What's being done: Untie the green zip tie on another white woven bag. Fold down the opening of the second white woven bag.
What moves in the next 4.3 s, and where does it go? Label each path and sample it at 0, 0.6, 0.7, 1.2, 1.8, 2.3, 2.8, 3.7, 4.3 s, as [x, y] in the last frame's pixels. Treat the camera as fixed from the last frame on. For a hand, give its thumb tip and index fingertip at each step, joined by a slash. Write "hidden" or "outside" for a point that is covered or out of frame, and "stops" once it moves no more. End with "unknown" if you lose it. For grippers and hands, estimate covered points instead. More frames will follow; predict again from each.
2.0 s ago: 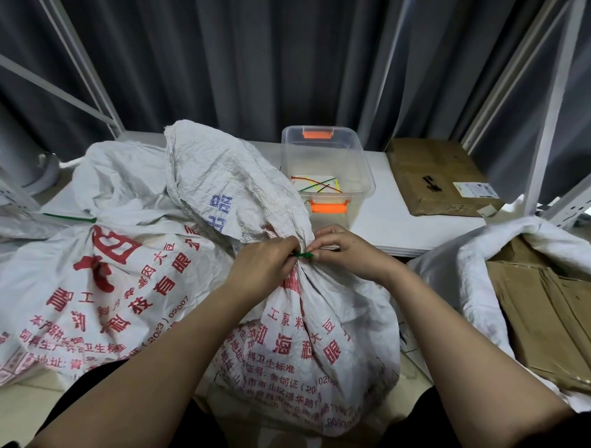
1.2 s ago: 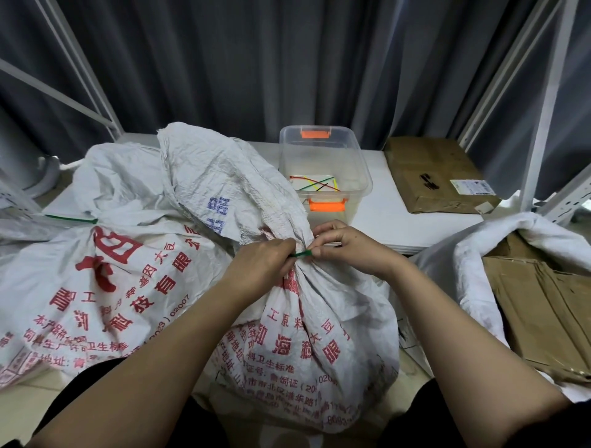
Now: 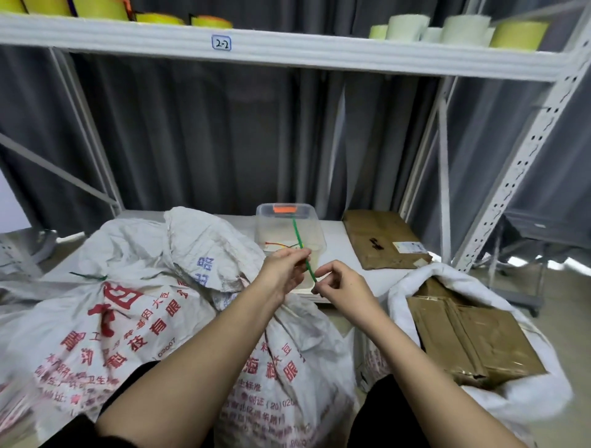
green zip tie: [303, 250] [298, 224] [296, 222] hidden hidden hidden hidden hidden hidden
white woven bag with red and blue print: [277, 337] [277, 337] [277, 337] [277, 337] [251, 316] [262, 295] [272, 285] [278, 242] [279, 240]
left hand: [309, 249]/[308, 252] [266, 254]/[272, 259] [264, 249]/[270, 254] [263, 241]/[262, 250] [226, 259]/[201, 256] [202, 210]/[161, 205] [308, 132]/[309, 108] [215, 74]/[176, 47] [337, 73]/[324, 82]
right hand: [316, 285]/[315, 280] [300, 241]/[301, 245] [299, 236]/[299, 239] [295, 237]/[294, 240] [238, 258]/[258, 246] [291, 252]/[285, 233] [359, 120]/[386, 84] [384, 83]/[403, 67] [338, 65]/[361, 74]

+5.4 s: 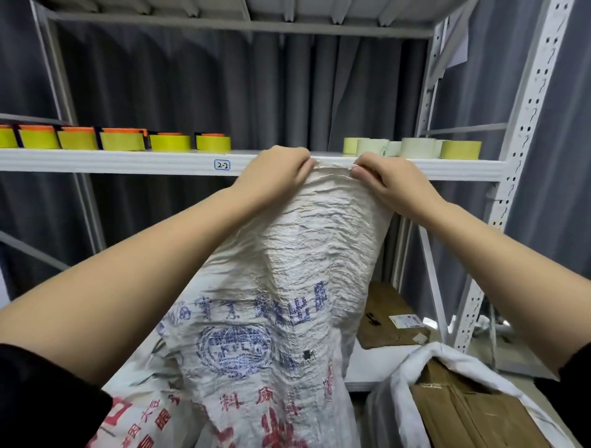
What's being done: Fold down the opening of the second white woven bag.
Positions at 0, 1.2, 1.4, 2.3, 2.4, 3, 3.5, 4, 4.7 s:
white woven bag with red and blue print: [272, 319] [279, 328] [280, 332] [273, 339] [272, 340] [271, 344] [275, 349] [274, 356] [273, 358]
left hand: [311, 154]/[296, 169] [314, 199]/[307, 199] [327, 200]/[316, 200] [315, 213]/[312, 219] [294, 215]/[297, 210] [302, 219]/[303, 220] [281, 230]/[298, 224] [292, 239]/[274, 238] [267, 230]/[276, 233]
right hand: [352, 168]/[357, 173] [345, 192]/[336, 192] [341, 209]/[342, 206] [354, 220]/[339, 203] [341, 215]/[333, 213] [352, 225]/[339, 214] [337, 234]/[326, 221] [351, 227]/[344, 223] [318, 238]/[319, 245]

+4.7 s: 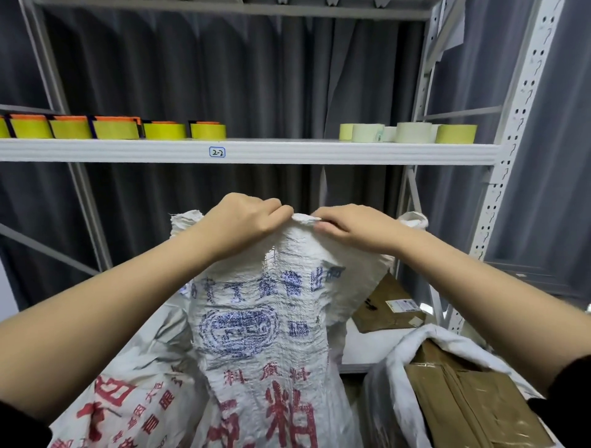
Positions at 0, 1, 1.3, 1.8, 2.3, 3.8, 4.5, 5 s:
white woven bag with red and blue print: [270, 337] [278, 342] [279, 344] [285, 342] [280, 348] [287, 345] [289, 346] [277, 353]
left hand: [263, 215]/[271, 217] [296, 232]/[297, 236] [268, 234]/[284, 230] [287, 220]/[260, 227] [285, 225]/[281, 221] [270, 228]/[247, 215] [267, 243]/[256, 235] [258, 248]/[248, 236]
right hand: [312, 221]/[314, 228] [360, 225]/[345, 214] [310, 234]/[302, 224] [342, 229]/[320, 215] [299, 229]/[295, 228] [308, 231]/[313, 227] [291, 239]/[295, 241] [267, 250]/[267, 235]

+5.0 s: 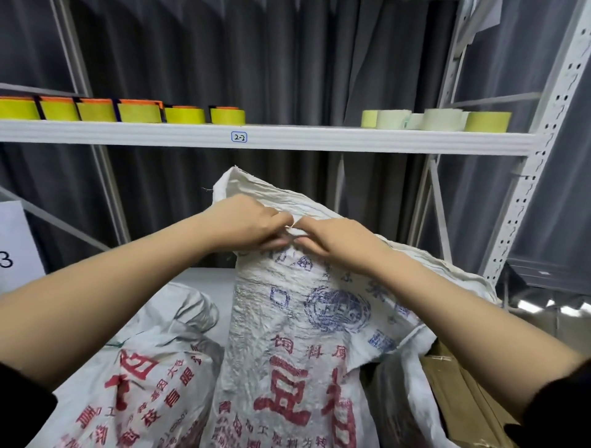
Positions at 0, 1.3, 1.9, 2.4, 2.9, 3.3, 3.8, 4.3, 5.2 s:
white woven bag with red and blue print: [300, 337] [301, 337] [300, 341] [302, 349] [306, 361] [309, 368] [310, 373] [308, 374] [305, 379]
left hand: [282, 233]/[273, 221] [269, 224]/[249, 222] [256, 225]/[252, 207] [264, 249]/[265, 224] [262, 239]/[257, 237] [273, 244]/[261, 240] [259, 231]/[253, 257] [247, 236]/[244, 262] [264, 265]/[253, 240]
right hand: [292, 235]/[291, 221] [291, 232]/[297, 234] [294, 249]/[285, 248] [274, 197]/[274, 201] [288, 216]/[286, 199] [287, 228]/[288, 242] [284, 234]/[282, 241] [267, 255]/[268, 239] [285, 253]/[282, 259]

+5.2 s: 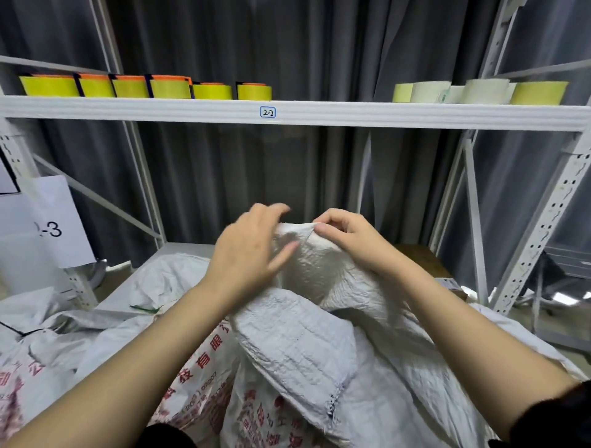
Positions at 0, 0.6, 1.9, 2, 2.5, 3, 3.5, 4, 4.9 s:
white woven bag with red and blue print: [332, 346] [333, 350] [330, 357] [327, 357] [328, 358] [331, 360] [332, 357] [331, 358] [335, 363]
left hand: [295, 237]/[284, 212] [305, 248]/[296, 230] [326, 250]/[315, 247] [315, 241]/[305, 249] [338, 260]/[323, 252] [353, 273]/[347, 254] [361, 269]/[355, 252] [355, 256]/[351, 249] [387, 271]/[379, 270]
right hand: [314, 227]/[311, 232] [318, 235]/[321, 243] [332, 246]/[330, 244] [334, 257]/[338, 247] [343, 247]/[340, 248] [355, 253]/[356, 255] [366, 260]/[369, 261] [381, 262]/[383, 263] [402, 259]/[394, 262]

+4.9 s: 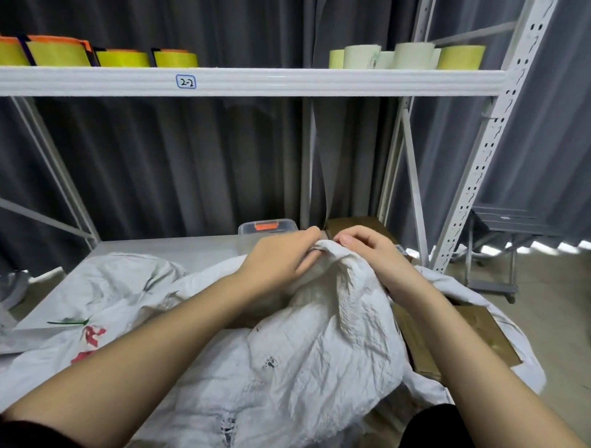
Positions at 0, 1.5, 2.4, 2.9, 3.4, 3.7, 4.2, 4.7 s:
white woven bag with red and blue print: [277, 351] [294, 351] [303, 354] [291, 335] [278, 328] [276, 317] [269, 322] [270, 325]
left hand: [325, 248]/[316, 248] [357, 238]/[346, 239] [386, 241]/[381, 227] [291, 244]/[305, 229] [289, 231]/[283, 217] [290, 190]/[301, 181] [277, 206]/[267, 209] [284, 212]/[280, 218]
right hand: [339, 234]/[331, 238] [384, 266]/[381, 270] [394, 258]/[384, 242] [371, 200]/[378, 175] [363, 208]/[363, 197] [359, 191]/[349, 166] [325, 214]/[302, 201] [337, 210]/[331, 206]

